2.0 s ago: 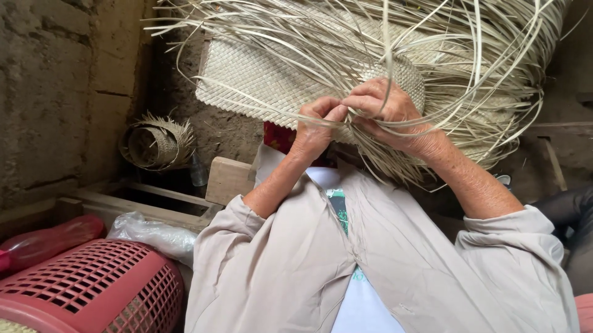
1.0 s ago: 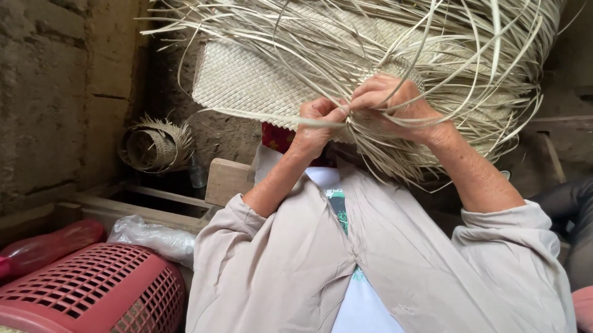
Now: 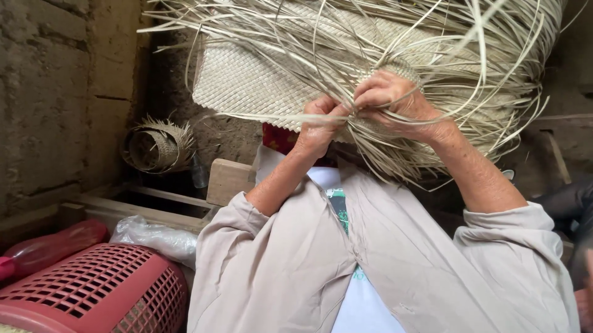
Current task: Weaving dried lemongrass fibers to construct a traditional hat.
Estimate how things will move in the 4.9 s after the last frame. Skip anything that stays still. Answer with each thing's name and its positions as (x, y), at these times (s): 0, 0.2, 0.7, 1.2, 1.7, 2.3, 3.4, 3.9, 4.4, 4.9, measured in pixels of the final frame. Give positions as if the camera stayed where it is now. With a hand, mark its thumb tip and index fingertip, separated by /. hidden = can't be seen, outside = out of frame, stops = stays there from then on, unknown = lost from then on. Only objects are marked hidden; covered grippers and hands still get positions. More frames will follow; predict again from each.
left hand: (350, 101)/(346, 116) (352, 101)/(350, 109) (349, 108)/(341, 120) (355, 103)/(354, 112) (351, 102)/(350, 110) (351, 110)/(351, 109) (346, 107)/(346, 102) (344, 90)/(343, 96) (348, 93)/(346, 103) (328, 82)/(331, 90)
right hand: (352, 116)/(353, 108) (354, 100)/(357, 101) (350, 97)/(344, 96) (351, 96)/(355, 97) (354, 95)/(349, 96) (347, 90)/(350, 91) (326, 135)/(342, 99) (359, 118)/(355, 109) (438, 79)/(512, 45) (372, 132)/(386, 141)

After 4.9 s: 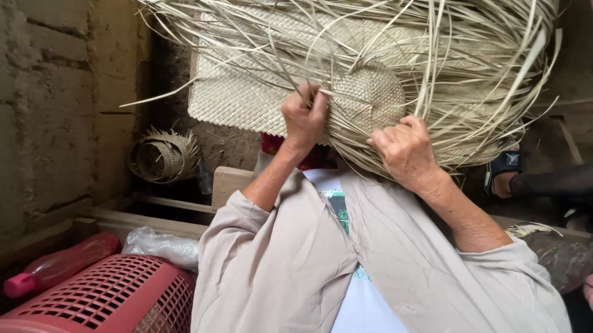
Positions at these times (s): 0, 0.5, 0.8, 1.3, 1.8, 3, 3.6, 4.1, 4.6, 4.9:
partly woven hat with long loose fibers: (368, 100) (366, 97) (365, 98) (388, 94) (363, 81) (382, 84) (380, 96) (380, 99) (379, 96) (378, 102)
left hand: (318, 88)/(322, 95) (252, 62)/(257, 74) (327, 105)/(326, 119) (366, 96)/(355, 110) (346, 97)/(331, 89) (350, 97)/(341, 91) (355, 91)/(346, 90) (352, 92)/(348, 98) (399, 191)/(406, 180) (338, 109)/(322, 112)
right hand: (366, 134)/(380, 143) (373, 133)/(382, 138) (369, 130)/(374, 135) (358, 129)/(360, 132) (359, 132)/(359, 134) (358, 92)/(347, 89) (309, 142)/(310, 141) (365, 119)/(383, 138) (352, 125)/(363, 146) (350, 131)/(358, 152)

